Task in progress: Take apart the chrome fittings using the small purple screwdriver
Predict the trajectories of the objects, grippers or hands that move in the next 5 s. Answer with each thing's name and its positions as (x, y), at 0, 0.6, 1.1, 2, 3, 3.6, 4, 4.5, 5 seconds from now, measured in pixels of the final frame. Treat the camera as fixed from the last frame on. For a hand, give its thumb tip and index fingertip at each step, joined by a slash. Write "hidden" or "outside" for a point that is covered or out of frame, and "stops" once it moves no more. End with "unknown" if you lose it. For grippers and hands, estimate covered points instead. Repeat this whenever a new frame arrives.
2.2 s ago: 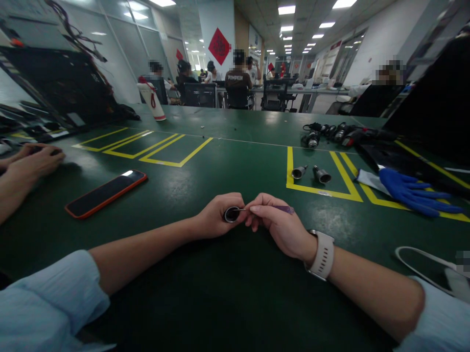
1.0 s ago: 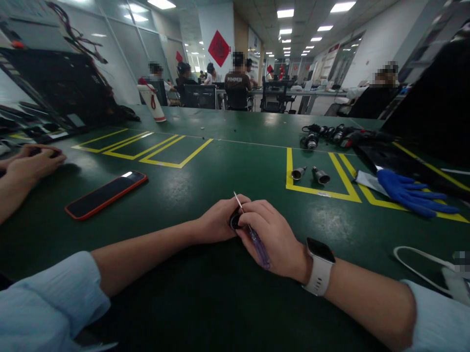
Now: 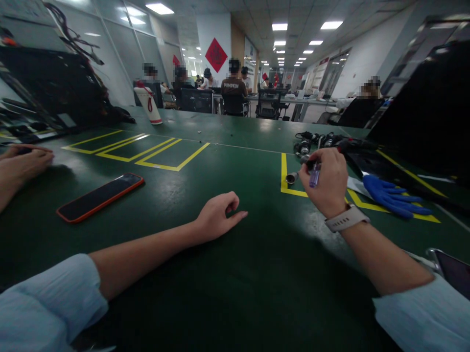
small purple screwdriver: (315, 173) (331, 178) (329, 178) (289, 186) (260, 247) (266, 238) (269, 233) (283, 216) (272, 221)
chrome fitting: (308, 164) hidden hidden (298, 178) stops
chrome fitting: (312, 180) (312, 180) (312, 180) (281, 179) (244, 242) (241, 229) (239, 226) (229, 210) (231, 217)
left hand: (244, 214)/(233, 213) (247, 219)/(231, 232) (244, 224)/(228, 236) (245, 221)/(252, 208) (235, 255)/(254, 243) (240, 250)/(247, 247) (237, 245)/(246, 247) (233, 220)/(237, 204) (233, 231)/(240, 209)
right hand: (306, 167)/(306, 162) (328, 179)/(330, 172) (325, 174)/(326, 173) (270, 184)/(282, 181) (242, 254)/(247, 242) (246, 251)/(250, 236) (251, 233)/(250, 228) (261, 212)/(258, 237) (251, 220)/(250, 242)

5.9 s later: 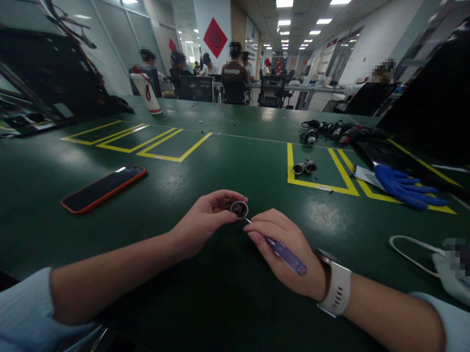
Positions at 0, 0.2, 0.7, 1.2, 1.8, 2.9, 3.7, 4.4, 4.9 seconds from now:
small purple screwdriver: (278, 248) (273, 252) (268, 255) (289, 209) (280, 207) (273, 262) stops
right hand: (253, 236)/(239, 235) (249, 239)/(237, 239) (244, 240)/(238, 243) (264, 207)/(264, 233) (260, 204)/(258, 225) (246, 241)/(242, 244) (245, 244)/(242, 245) (245, 242)/(242, 243) (246, 240)/(242, 241)

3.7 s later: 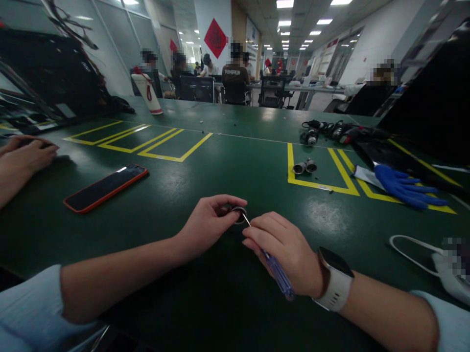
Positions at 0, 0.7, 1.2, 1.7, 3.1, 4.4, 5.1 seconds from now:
small purple screwdriver: (272, 264) (272, 264) (271, 261) (272, 260) (286, 220) (290, 220) (285, 240)
right hand: (247, 243)/(244, 244) (247, 241)/(243, 241) (247, 238)/(244, 240) (248, 239)/(244, 241) (260, 214)/(248, 217) (264, 212)/(253, 221) (257, 230)/(245, 233)

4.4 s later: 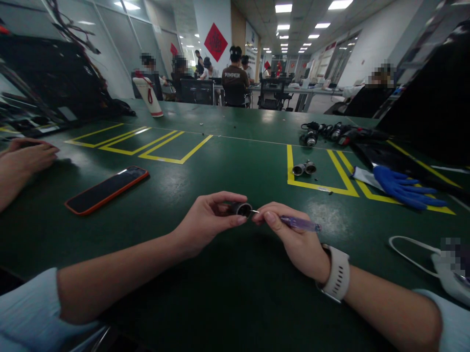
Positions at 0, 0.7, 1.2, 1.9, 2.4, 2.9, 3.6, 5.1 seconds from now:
small purple screwdriver: (289, 221) (285, 240) (284, 252) (275, 260) (291, 227) (281, 228) (284, 215) (285, 232)
right hand: (264, 213)/(253, 221) (257, 231)/(245, 234) (258, 237)/(251, 240) (249, 243)/(244, 248) (266, 218)/(257, 230) (256, 221)/(249, 231) (260, 212)/(253, 219) (257, 221)/(246, 226)

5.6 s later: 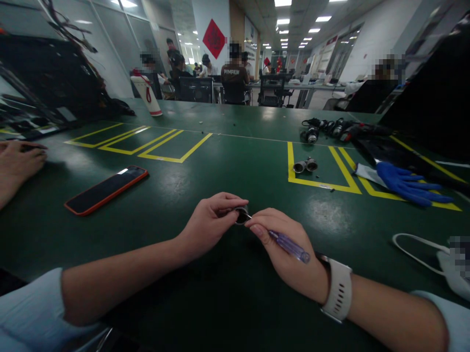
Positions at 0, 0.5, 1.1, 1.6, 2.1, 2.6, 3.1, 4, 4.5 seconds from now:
small purple screwdriver: (281, 241) (281, 251) (295, 214) (284, 210) (280, 214) (286, 207) (283, 210) (303, 224) (274, 261)
left hand: (241, 213)/(252, 205) (241, 214)/(252, 207) (242, 209)/(246, 199) (246, 216)/(250, 206) (246, 218)/(252, 206) (247, 221)/(252, 209) (247, 225)/(254, 210) (245, 214)/(247, 200) (248, 218)/(248, 202)
right hand: (254, 230)/(241, 233) (252, 235)/(239, 238) (268, 210)/(268, 236) (261, 209)/(267, 235) (257, 216)/(265, 242) (265, 204)/(267, 226) (262, 209)/(265, 229) (272, 214)/(267, 229) (252, 236)/(247, 242)

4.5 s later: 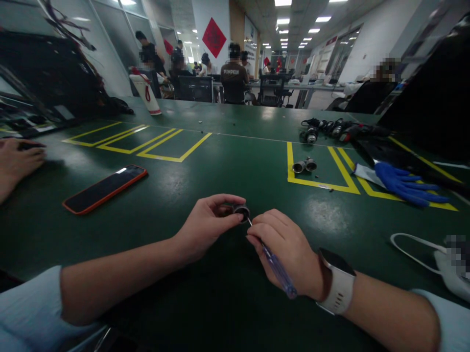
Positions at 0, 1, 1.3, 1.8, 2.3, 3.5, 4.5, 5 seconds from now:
small purple screwdriver: (273, 261) (265, 273) (270, 272) (254, 280) (278, 305) (233, 265) (312, 181) (282, 197)
chrome fitting: (310, 164) (310, 164) (310, 164) (310, 164) (310, 164) hidden (262, 193) (241, 201)
chrome fitting: (298, 167) (298, 167) (298, 167) (298, 167) (298, 167) hidden (246, 192) (233, 213)
chrome fitting: (241, 214) (239, 217) (237, 214) (245, 176) (295, 155) (293, 139) stops
left hand: (248, 218)/(247, 202) (245, 219)/(246, 206) (243, 214)/(244, 203) (245, 178)/(243, 168) (292, 154)/(291, 149) (337, 187)/(336, 185) (260, 212)/(269, 208) (222, 224)/(250, 194)
right hand: (252, 236)/(246, 242) (247, 243)/(244, 251) (247, 247)/(244, 252) (240, 271)/(233, 264) (247, 282)/(235, 271) (248, 300)/(237, 294) (303, 171)/(293, 165) (271, 197)/(272, 194)

